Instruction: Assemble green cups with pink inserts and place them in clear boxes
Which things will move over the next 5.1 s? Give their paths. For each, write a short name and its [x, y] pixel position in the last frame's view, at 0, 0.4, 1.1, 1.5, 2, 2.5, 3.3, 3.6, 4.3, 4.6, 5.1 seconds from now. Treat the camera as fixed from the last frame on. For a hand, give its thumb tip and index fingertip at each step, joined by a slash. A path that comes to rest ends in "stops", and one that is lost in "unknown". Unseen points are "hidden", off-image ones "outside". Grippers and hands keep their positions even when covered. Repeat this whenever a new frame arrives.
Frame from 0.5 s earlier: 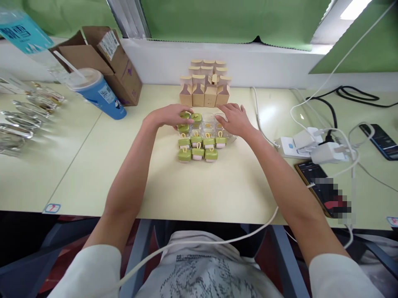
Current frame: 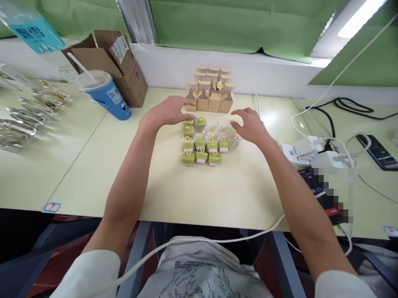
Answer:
green cup with pink insert and yellow loop: [214, 159] [214, 159] [214, 161] [227, 134] [241, 119] [253, 102] [238, 113] [237, 115] [239, 107] [243, 106] [244, 108]
clear box with yellow sticker: [200, 133] [200, 133] [200, 133] [199, 135] [200, 132] [230, 124] [230, 120] [233, 121] [241, 116] stops
right hand: [232, 122]/[230, 115] [239, 139]/[240, 135] [218, 161]/[219, 161] [233, 130]/[238, 134] [243, 111]/[255, 116] [267, 86]/[255, 104] [247, 101]/[244, 104] [250, 104]/[240, 97] [237, 120]/[240, 97] [231, 126]/[241, 96] [235, 127]/[241, 100]

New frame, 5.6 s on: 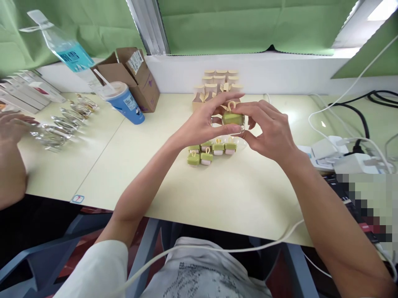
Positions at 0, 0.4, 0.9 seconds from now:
green cup with pink insert and yellow loop: [233, 121] [205, 104] [204, 110]
clear box with yellow sticker: [233, 127] [204, 109] [203, 114]
left hand: [243, 130]/[246, 98] [211, 113]/[212, 96] [207, 118]/[211, 106]
right hand: [230, 128]/[228, 114] [241, 121]/[230, 108] [238, 123]/[229, 128]

